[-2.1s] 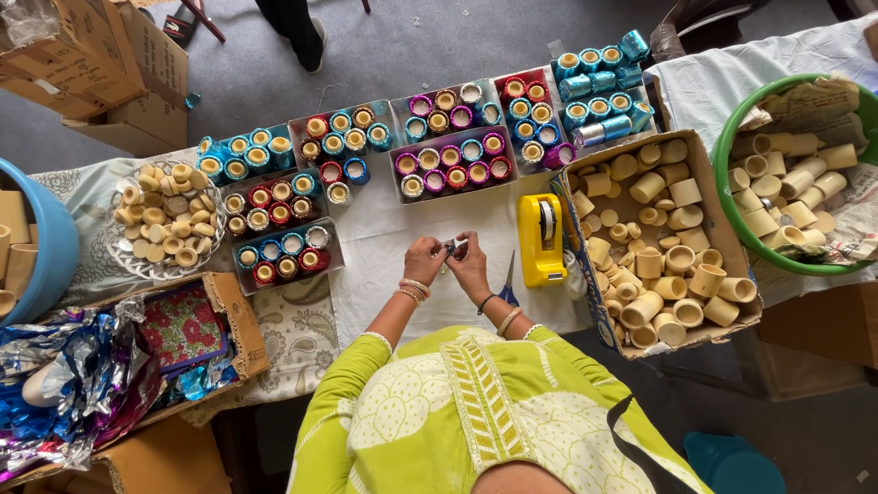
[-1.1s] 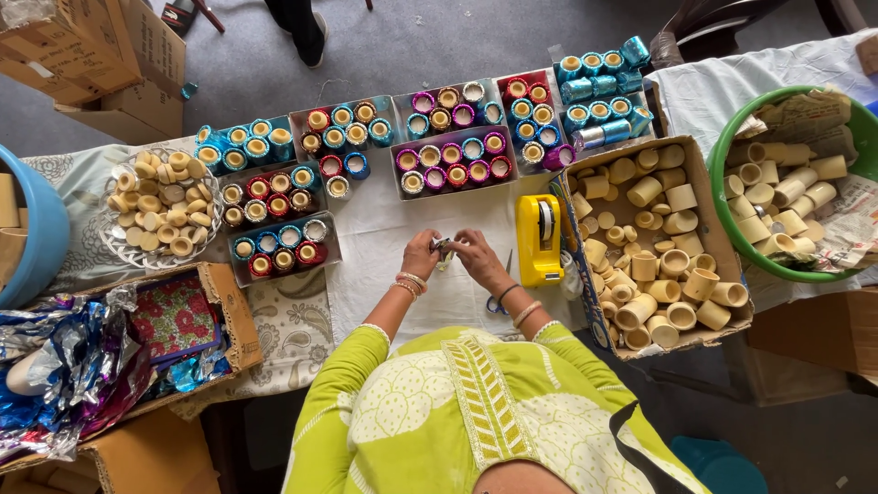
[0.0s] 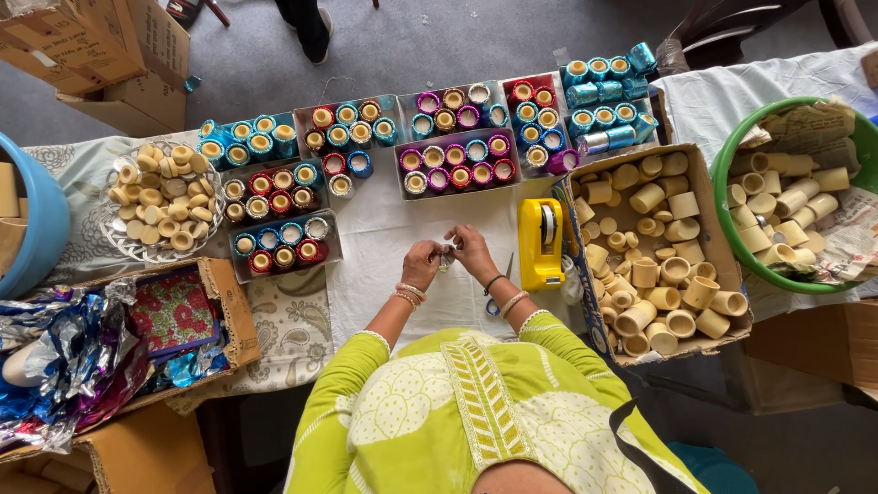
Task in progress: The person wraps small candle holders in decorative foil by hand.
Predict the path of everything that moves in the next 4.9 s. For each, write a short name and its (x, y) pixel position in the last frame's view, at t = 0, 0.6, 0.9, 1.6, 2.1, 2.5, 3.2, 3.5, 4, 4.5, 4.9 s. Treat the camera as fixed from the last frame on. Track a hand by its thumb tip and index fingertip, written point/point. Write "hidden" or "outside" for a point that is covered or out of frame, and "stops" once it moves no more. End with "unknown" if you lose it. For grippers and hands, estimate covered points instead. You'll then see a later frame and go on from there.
small candle holder in silver foil: (447, 251) (448, 249) (447, 251) (445, 252) (444, 253) (449, 255) (453, 254) (456, 242) (460, 236) (456, 238) (447, 241)
left hand: (438, 254)/(440, 248) (437, 265)/(447, 256) (437, 264)/(447, 255) (436, 263)/(444, 257) (437, 260)/(445, 241) (435, 261)/(445, 248) (442, 264)/(453, 248) (451, 257)/(457, 241) (454, 252)/(461, 238) (441, 255)/(459, 241) (436, 245)/(442, 229)
right hand: (446, 251)/(448, 236) (450, 246)/(447, 239) (452, 247)/(447, 240) (450, 258)/(448, 243) (453, 265)/(449, 247) (462, 248)/(459, 239) (457, 259)/(456, 252) (460, 252)/(457, 241) (467, 245)/(463, 234) (472, 249)/(459, 234) (460, 242)/(455, 231)

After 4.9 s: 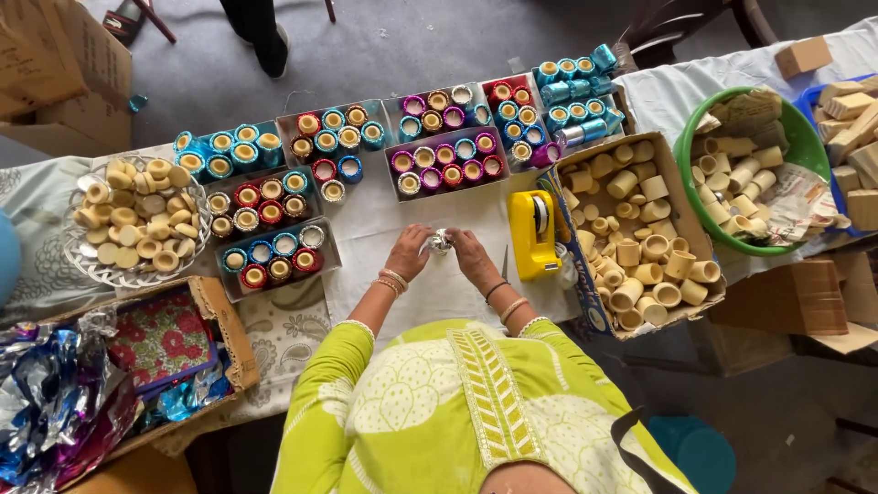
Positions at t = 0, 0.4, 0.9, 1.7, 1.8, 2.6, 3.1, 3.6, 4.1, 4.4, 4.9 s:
left hand: (427, 248)/(432, 231) (428, 255)/(440, 245) (431, 260)/(443, 245) (443, 238)/(440, 234) (444, 236)/(440, 233) (442, 249)/(435, 241) (441, 250)/(441, 244) (437, 255)/(446, 250) stops

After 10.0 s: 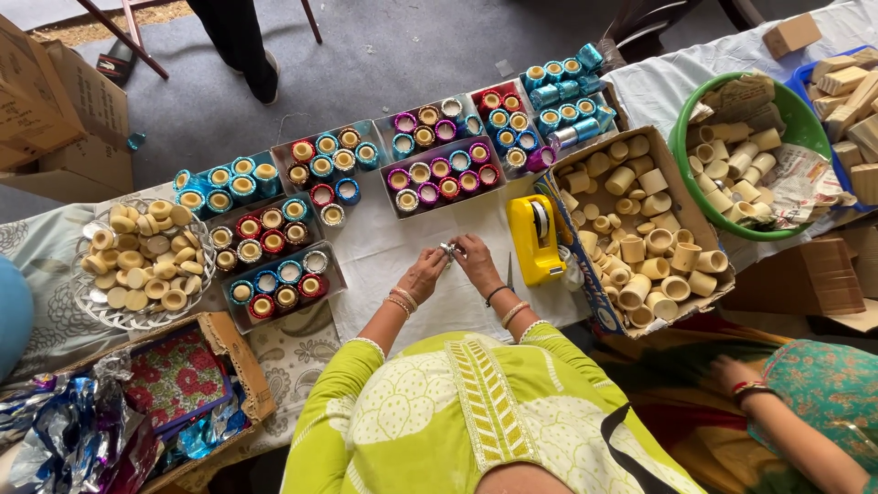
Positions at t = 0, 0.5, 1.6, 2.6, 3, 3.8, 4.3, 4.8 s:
left hand: (432, 269)/(448, 255) (434, 271)/(451, 256) (433, 270)/(449, 258) (429, 272)/(449, 256) (430, 271)/(451, 254) (433, 270)/(447, 253) (430, 256)/(440, 238) (440, 251)/(438, 235)
right hand: (453, 251)/(451, 241) (452, 248)/(450, 241) (455, 264)/(443, 251) (454, 265)/(441, 249) (459, 243)/(454, 233) (431, 233)/(421, 224) (452, 252)/(452, 238) (451, 249)/(451, 240)

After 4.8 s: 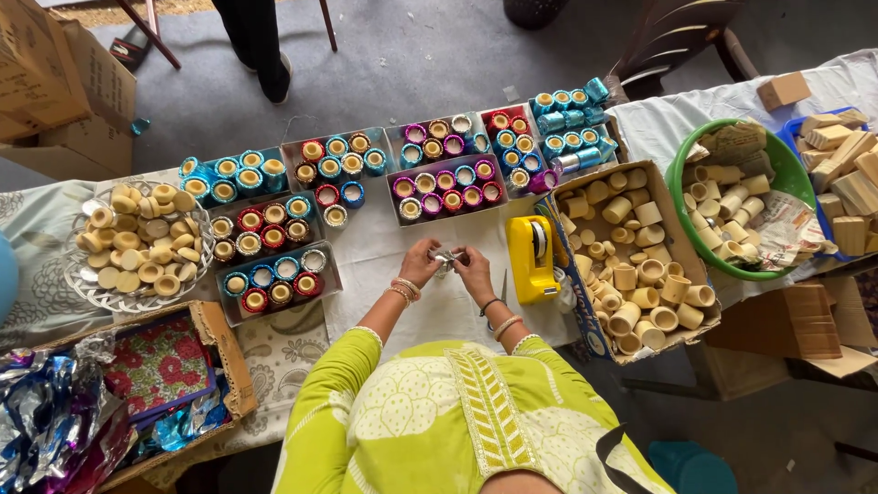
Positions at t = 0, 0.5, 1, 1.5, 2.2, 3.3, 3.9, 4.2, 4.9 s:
left hand: (441, 260)/(442, 244) (443, 267)/(441, 257) (439, 262)/(437, 257) (438, 264)/(439, 260) (438, 268)/(442, 260) stops

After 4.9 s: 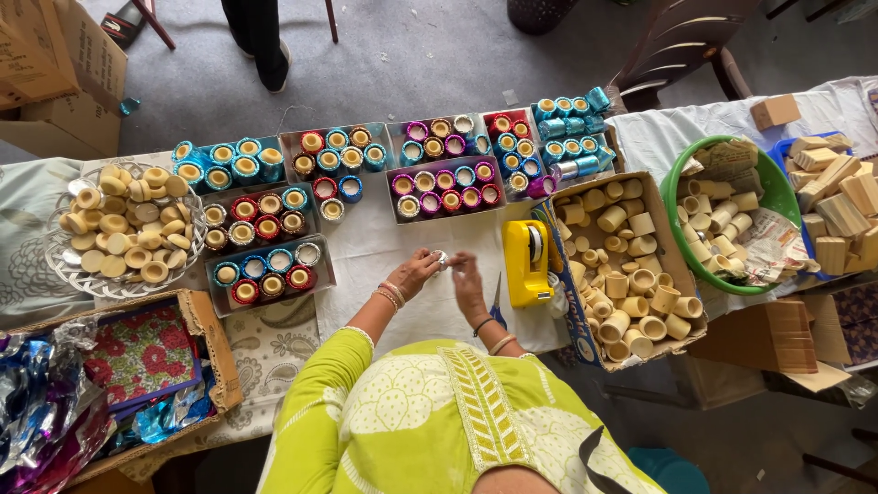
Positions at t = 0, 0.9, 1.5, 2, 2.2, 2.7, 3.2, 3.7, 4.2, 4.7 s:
right hand: (452, 270)/(457, 254) (442, 257)/(450, 251) (445, 266)/(450, 254) (445, 263)/(448, 253) (444, 264)/(448, 253) (448, 250)/(450, 247) (450, 255)/(442, 253) (446, 255)/(446, 254) (448, 257)/(444, 253) (453, 265)/(441, 255)

